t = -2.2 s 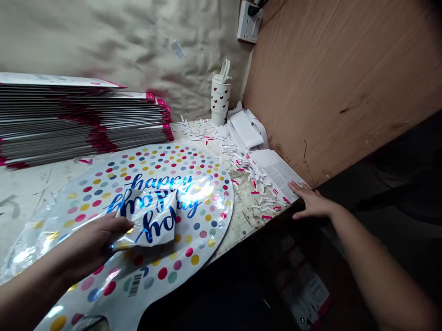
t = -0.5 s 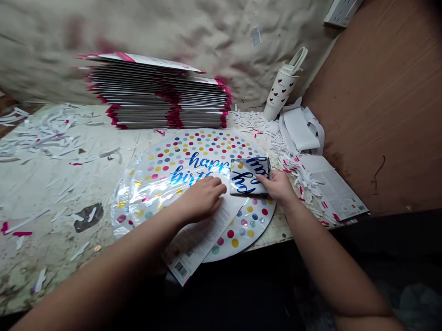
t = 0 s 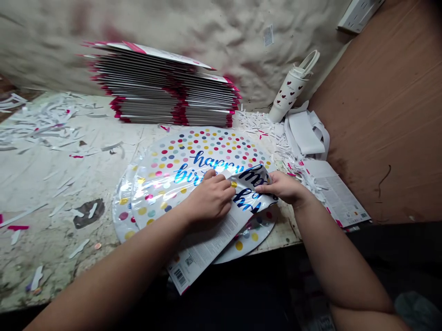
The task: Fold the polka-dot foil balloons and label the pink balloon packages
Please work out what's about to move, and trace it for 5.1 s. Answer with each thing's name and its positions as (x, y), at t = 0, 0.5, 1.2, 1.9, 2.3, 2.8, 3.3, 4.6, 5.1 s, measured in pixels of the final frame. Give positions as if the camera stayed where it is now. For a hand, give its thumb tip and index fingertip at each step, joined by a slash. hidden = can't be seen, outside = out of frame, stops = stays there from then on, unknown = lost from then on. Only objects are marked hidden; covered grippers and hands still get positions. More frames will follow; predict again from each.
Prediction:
polka-dot foil birthday balloon: (253, 188) (243, 187) (248, 167) hidden hidden hidden hidden hidden hidden
pink and white balloon package: (207, 241) (211, 239) (244, 184) (242, 230) (242, 235) (233, 212) (215, 205) (213, 199) (211, 199)
left hand: (229, 201)/(226, 202) (229, 201)/(229, 202) (218, 186)/(208, 146) (220, 211)/(218, 219) (226, 221)/(223, 243) (218, 215)/(216, 232) (190, 226)/(194, 214) (194, 218)/(194, 219) (192, 219)/(200, 218)
right hand: (254, 192)/(253, 190) (239, 182)/(241, 177) (262, 188)/(256, 174) (248, 185)/(243, 186) (236, 205)/(229, 208) (283, 226)/(289, 232) (242, 219)/(225, 209) (216, 241)/(208, 238) (212, 240)/(207, 229)

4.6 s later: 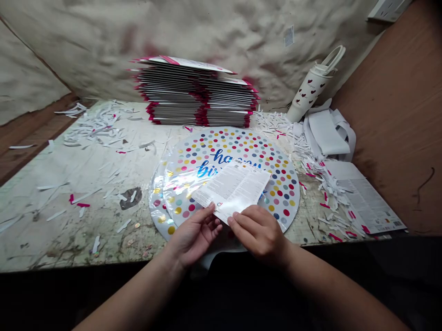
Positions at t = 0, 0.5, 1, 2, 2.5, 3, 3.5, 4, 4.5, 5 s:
pink and white balloon package: (233, 190) (232, 190) (233, 199) (201, 67) stops
polka-dot foil birthday balloon: (224, 177) (224, 177) (224, 177) (224, 177) (232, 179) (232, 185) (229, 181) (229, 185) (227, 170) (223, 157)
left hand: (215, 207)/(215, 208) (215, 206)/(221, 206) (213, 202)/(211, 204) (206, 66)/(211, 67) (233, 183)/(236, 173) (222, 241)/(224, 245) (207, 217)/(217, 211) (185, 220)/(200, 204) (168, 181)/(176, 182) (208, 196)/(203, 176)
right hand: (236, 229)/(229, 225) (233, 225)/(229, 216) (252, 221)/(257, 228) (300, 178)/(298, 170) (266, 250)/(247, 218) (261, 235)/(251, 234) (247, 224)/(239, 223) (272, 227)/(257, 202) (289, 184)/(282, 184) (272, 151)/(279, 154)

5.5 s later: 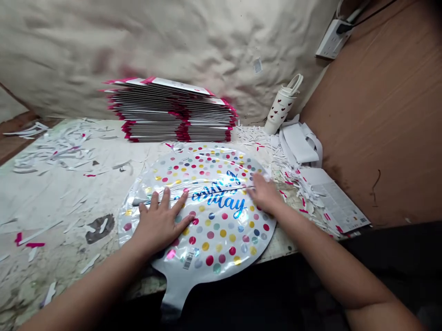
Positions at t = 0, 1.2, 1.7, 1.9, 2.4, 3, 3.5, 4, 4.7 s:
polka-dot foil birthday balloon: (204, 175) (211, 177) (186, 169) (183, 161) (193, 185) (206, 220) (207, 221) (204, 217) (207, 205)
left hand: (193, 214)/(186, 192) (202, 236)/(202, 231) (150, 203)/(151, 206) (173, 225)/(166, 203) (173, 222)/(162, 196) (161, 165)/(163, 170) (218, 207)/(226, 189) (227, 207)/(235, 192) (219, 201)/(226, 187)
right hand: (245, 191)/(249, 178) (170, 214)/(144, 196) (166, 200)/(165, 197) (196, 172)/(193, 172) unknown

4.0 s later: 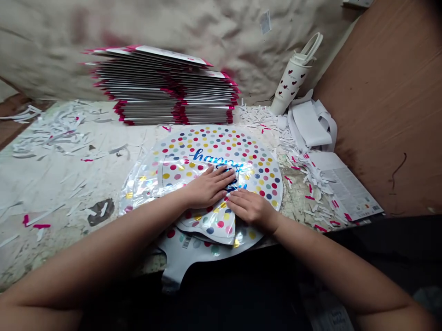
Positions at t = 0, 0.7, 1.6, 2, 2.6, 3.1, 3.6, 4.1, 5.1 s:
polka-dot foil birthday balloon: (204, 202) (206, 190) (186, 192) (189, 192) (221, 228) (220, 191) (218, 188) (221, 190) (236, 225)
pink and white balloon package: (345, 187) (345, 187) (345, 187) (345, 187) (345, 187) (345, 187) (345, 187) (351, 187) (242, 176)
left hand: (228, 193)/(236, 177) (220, 187)/(227, 172) (202, 233)/(202, 205) (202, 226)/(203, 203) (202, 235)/(219, 221) (214, 195)/(204, 204) (221, 199)/(207, 199) (211, 189)/(210, 183) (226, 202)/(229, 210)
right hand: (235, 206)/(227, 204) (238, 178)/(243, 189) (208, 186)/(210, 169) (229, 197)/(221, 194) (238, 233)/(222, 231) (230, 186)/(228, 169) (215, 196)/(222, 173) (386, 228)/(370, 214) (241, 204)/(234, 207)

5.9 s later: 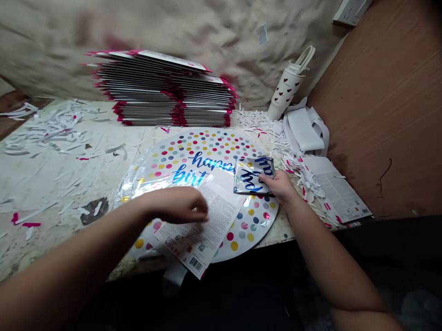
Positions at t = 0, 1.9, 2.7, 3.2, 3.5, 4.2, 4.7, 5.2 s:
pink and white balloon package: (204, 223) (222, 212) (242, 241) (229, 212) (223, 188) (211, 196) (209, 192) (212, 194)
right hand: (258, 176)/(260, 175) (245, 183)/(242, 174) (233, 205)/(226, 208) (271, 213)/(274, 215) (235, 214)/(219, 196) (228, 230)/(229, 233) (221, 220)/(209, 213) (215, 231)/(209, 223)

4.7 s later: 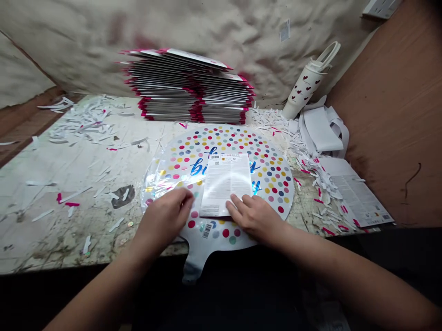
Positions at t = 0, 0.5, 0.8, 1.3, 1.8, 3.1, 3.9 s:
pink and white balloon package: (227, 185) (232, 186) (238, 193) (258, 158) (173, 28) (177, 48) (177, 48)
left hand: (200, 204)/(198, 208) (215, 202)/(217, 204) (222, 206)/(222, 218) (222, 179)/(222, 123) (174, 38)/(187, 36) (199, 212)/(214, 201) (189, 221)/(203, 218)
right hand: (238, 212)/(226, 205) (235, 221)/(228, 213) (235, 212)/(224, 208) (279, 170)/(274, 160) (287, 156)/(286, 146) (228, 210)/(230, 218) (282, 208)/(270, 197)

